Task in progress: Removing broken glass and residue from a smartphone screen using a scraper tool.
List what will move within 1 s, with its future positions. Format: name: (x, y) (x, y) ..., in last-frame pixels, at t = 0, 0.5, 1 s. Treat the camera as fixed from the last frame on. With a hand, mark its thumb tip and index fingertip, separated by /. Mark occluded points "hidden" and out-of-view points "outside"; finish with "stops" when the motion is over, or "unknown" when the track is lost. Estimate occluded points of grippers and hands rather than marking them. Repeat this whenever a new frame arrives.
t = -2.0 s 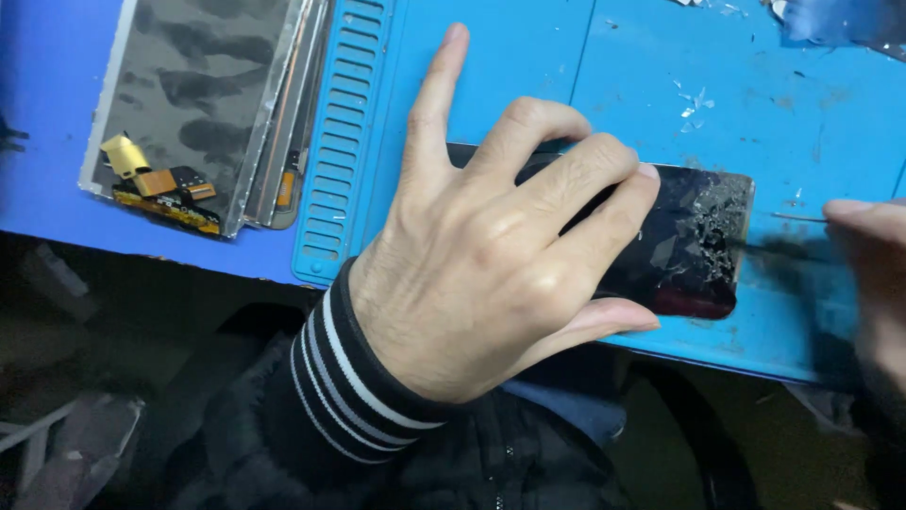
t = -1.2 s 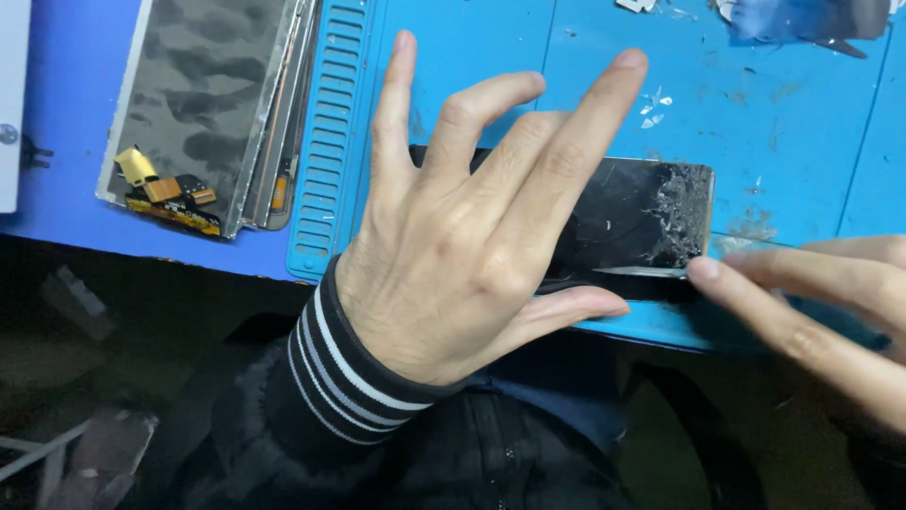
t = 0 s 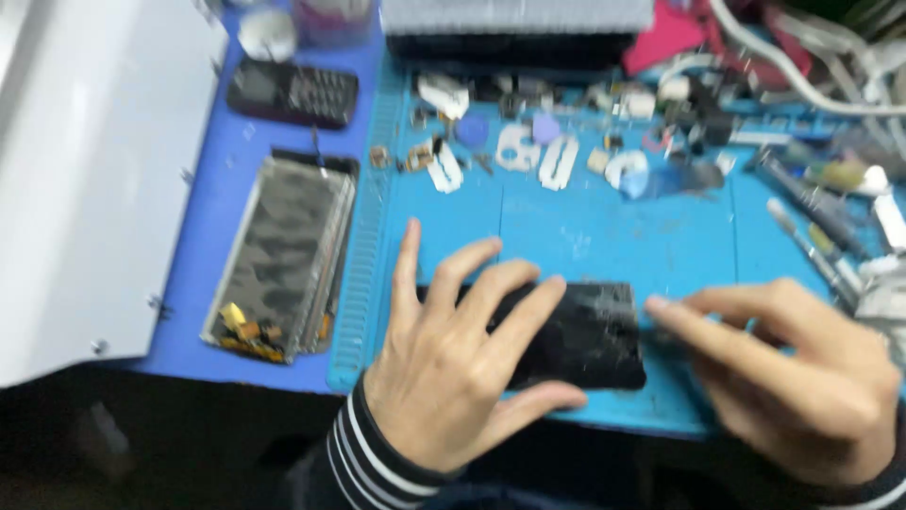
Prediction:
metal scalpel: (662, 315) (634, 347) (711, 307)
left hand: (584, 394)/(556, 281) (591, 349)/(579, 347) (569, 330)/(574, 296)
right hand: (702, 353)/(661, 307) (693, 383)/(639, 345) (738, 330)/(714, 301)

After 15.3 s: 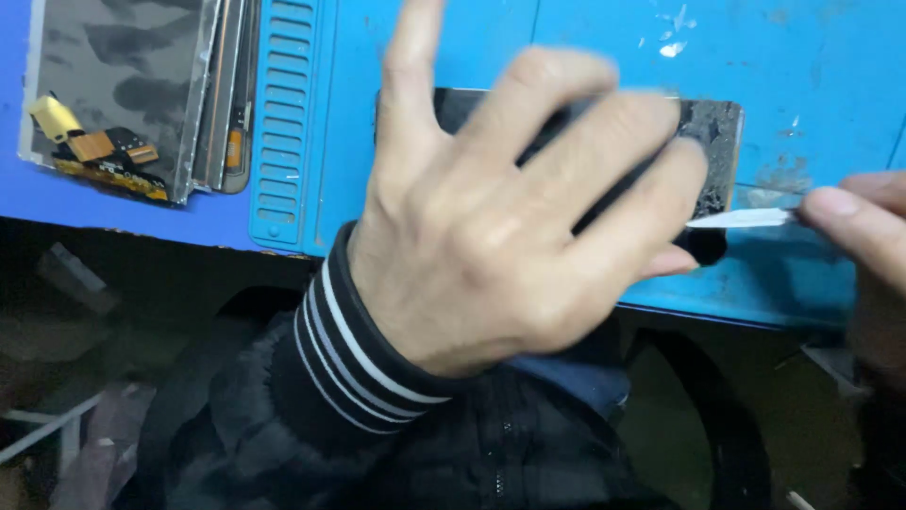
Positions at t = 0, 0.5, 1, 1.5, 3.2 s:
metal scalpel: (800, 217) (852, 159) (800, 164) (792, 170) (853, 163)
black smartphone with cracked screen: (556, 177) (546, 180) (546, 180) (546, 180) (581, 141)
left hand: (719, 216)/(682, 141) (612, 51)/(590, 117) outside/(627, 5) (627, 41)/outside (725, 220)/outside
right hand: (818, 237)/(828, 190) (872, 213)/(874, 141) (836, 224)/(789, 159) (807, 233)/(790, 160) (862, 222)/(880, 133)

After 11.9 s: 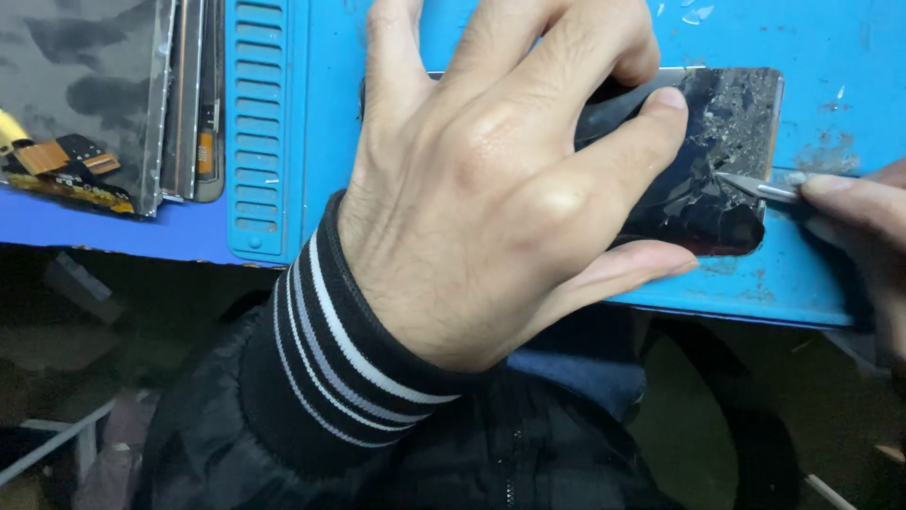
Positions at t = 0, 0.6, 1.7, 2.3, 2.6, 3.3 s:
metal scalpel: (807, 197) (726, 181) (705, 192) (731, 172) (808, 191) (796, 193)
black smartphone with cracked screen: (569, 162) (591, 146) (602, 168) (599, 169) (595, 151) (563, 137)
left hand: (666, 254)/(649, 120) (701, 262)/(711, 81) (697, 282)/(701, 127) (703, 284)/(700, 127) (689, 258)/(683, 98) (654, 233)/(634, 86)
right hand: (826, 221)/(814, 195) (758, 222)/(763, 186) (734, 225)/(742, 194) (778, 246)/(742, 183) (849, 254)/(842, 186) (833, 224)/(807, 183)

